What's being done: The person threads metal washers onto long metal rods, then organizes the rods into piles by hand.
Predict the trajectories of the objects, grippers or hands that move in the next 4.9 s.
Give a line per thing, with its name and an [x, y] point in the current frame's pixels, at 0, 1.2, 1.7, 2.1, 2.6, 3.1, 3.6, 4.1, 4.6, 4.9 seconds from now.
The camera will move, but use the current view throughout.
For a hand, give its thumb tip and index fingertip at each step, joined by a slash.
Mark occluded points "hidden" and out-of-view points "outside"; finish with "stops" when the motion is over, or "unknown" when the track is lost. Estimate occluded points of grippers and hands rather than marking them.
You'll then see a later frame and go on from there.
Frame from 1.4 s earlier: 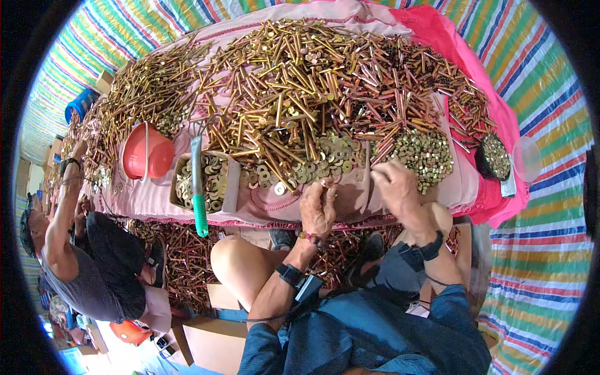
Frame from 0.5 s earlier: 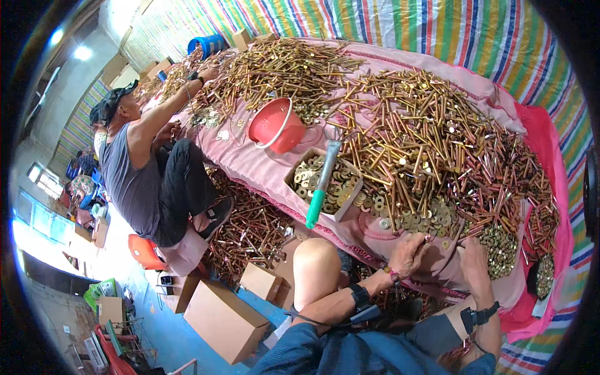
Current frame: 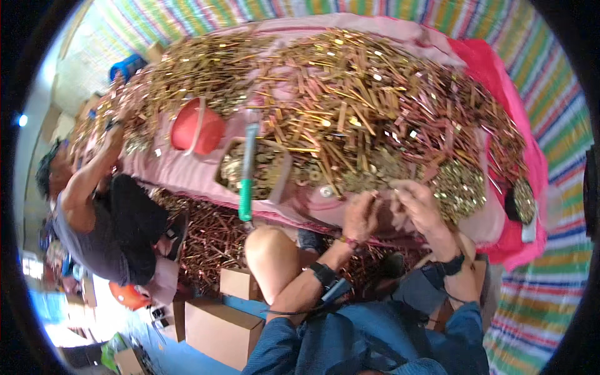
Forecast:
long brass bolt: [374, 195] [378, 199] [379, 200] [379, 200] [375, 206] [376, 206] [376, 207] [386, 209] [392, 231] hidden
small hex nut: [395, 191] [381, 194] [384, 193] [383, 193] [379, 196] [381, 198] hidden hidden hidden hidden
left hand: [379, 201]/[377, 195] [381, 205]/[378, 198] [383, 203]/[381, 198] [381, 205]/[379, 198] [376, 211]/[380, 198] [374, 212]/[378, 202] [376, 211]/[379, 203] [382, 214]/[387, 200] [393, 236]/[389, 225] [371, 237]/[373, 233]
right hand: [399, 191]/[390, 187] [387, 198]/[381, 185] [392, 189]/[390, 182] [385, 195]/[382, 185] [379, 201]/[383, 188] [377, 202]/[383, 193] [377, 203]/[386, 193] [383, 203]/[392, 194] [378, 194]/[387, 195] [332, 195]/[348, 192]

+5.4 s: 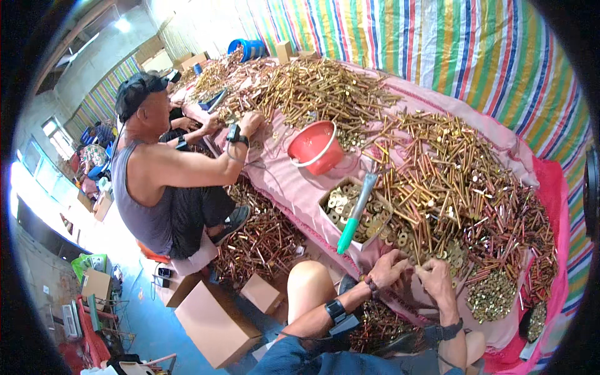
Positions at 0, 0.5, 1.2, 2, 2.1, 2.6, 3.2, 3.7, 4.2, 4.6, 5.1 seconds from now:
long brass bolt: [417, 257] [434, 260] [392, 240] [395, 245] [399, 246] [402, 247] [398, 245] [416, 264] [426, 270] [429, 271] [432, 272]
flat metal washer: hidden hidden hidden hidden hidden [439, 261] [446, 277] [443, 282] [434, 268] [437, 269] hidden
left hand: [407, 261]/[405, 261] [419, 251]/[412, 247] [400, 242]/[399, 247] [400, 245]/[400, 249] [404, 246]/[403, 250] [408, 246]/[404, 250] [401, 243]/[399, 245] [422, 266]/[422, 267] [423, 279]/[432, 271] [426, 277]/[433, 269] [431, 277]/[434, 268]
right hand: [420, 266]/[424, 271] [435, 269]/[435, 275] [424, 271]/[423, 273] [415, 259]/[421, 255] [419, 261]/[424, 257] [436, 258]/[439, 260] [448, 275]/[447, 277] [443, 280]/[441, 283] [436, 264]/[436, 267] [441, 267]/[441, 269] [464, 271]/[463, 273]

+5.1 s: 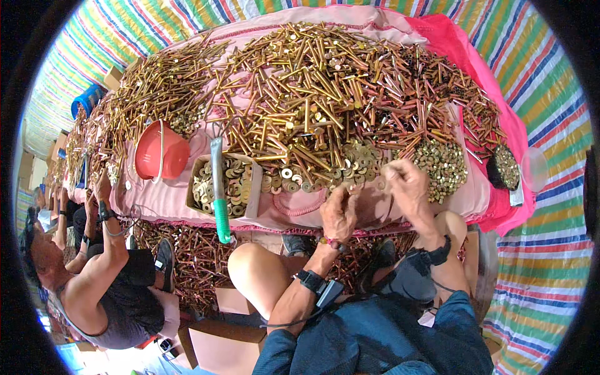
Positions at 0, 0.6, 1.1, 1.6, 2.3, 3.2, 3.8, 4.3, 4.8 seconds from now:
copper-colored metal sleeve: hidden hidden hidden hidden hidden hidden [383, 146] [379, 157] [361, 187]
right hand: [385, 169]/[385, 171] [402, 158]/[397, 146] [393, 159]/[393, 154] [382, 185]/[384, 180] [390, 194]/[393, 187] [374, 179]/[374, 167] [377, 152]/[382, 145] [376, 159]/[379, 144] [362, 194]/[359, 173]

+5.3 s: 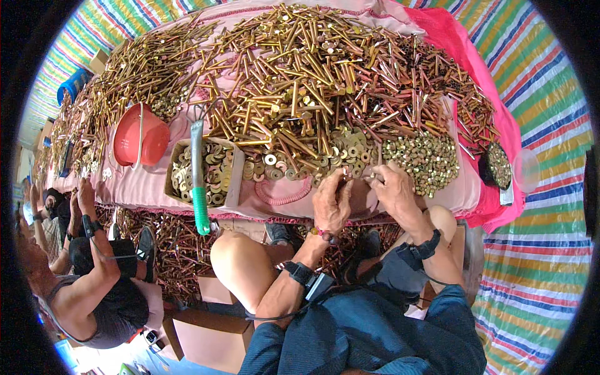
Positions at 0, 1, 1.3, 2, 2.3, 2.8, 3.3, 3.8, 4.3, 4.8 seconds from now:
long brass bolt: [345, 176] [351, 178] [350, 180] [348, 187] [349, 189] [348, 188] [356, 195] hidden hidden hidden
small hex nut: [368, 178] [353, 171] [352, 171] [350, 177] hidden hidden hidden hidden hidden hidden
long brass bolt: hidden hidden hidden hidden hidden hidden hidden [336, 131] [340, 180] [326, 171]
left hand: [349, 182]/[342, 169] [347, 187]/[347, 171] [346, 190]/[348, 171] [345, 194]/[347, 176] [347, 193]/[349, 178] [348, 192]/[350, 179] [362, 206]/[353, 196] [341, 187]/[339, 183] [338, 189]/[337, 175] [329, 179]/[326, 169]
right hand: [372, 180]/[376, 171] [360, 172]/[357, 159] [355, 177]/[357, 162] [348, 178]/[353, 172] [348, 178]/[355, 170] [346, 184]/[358, 173] [332, 156]/[349, 160] [341, 136]/[357, 149] [353, 192]/[362, 203] [358, 177]/[363, 168]

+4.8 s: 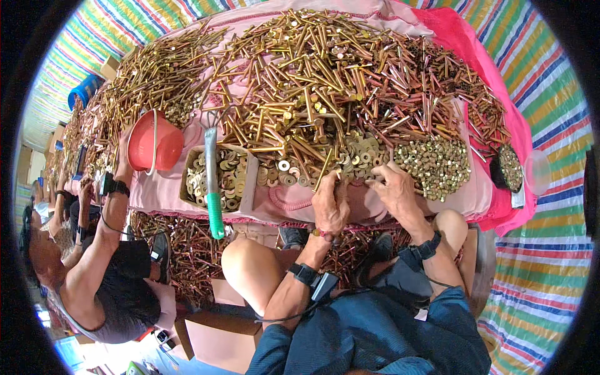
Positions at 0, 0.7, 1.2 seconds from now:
long brass bolt: [338, 176] [357, 183] [356, 179]
left hand: [341, 184]/[338, 174] [358, 191]/[357, 182] [357, 190]/[354, 170]
right hand: [370, 182]/[375, 173] [365, 170]/[366, 171] [377, 140]/[382, 134]

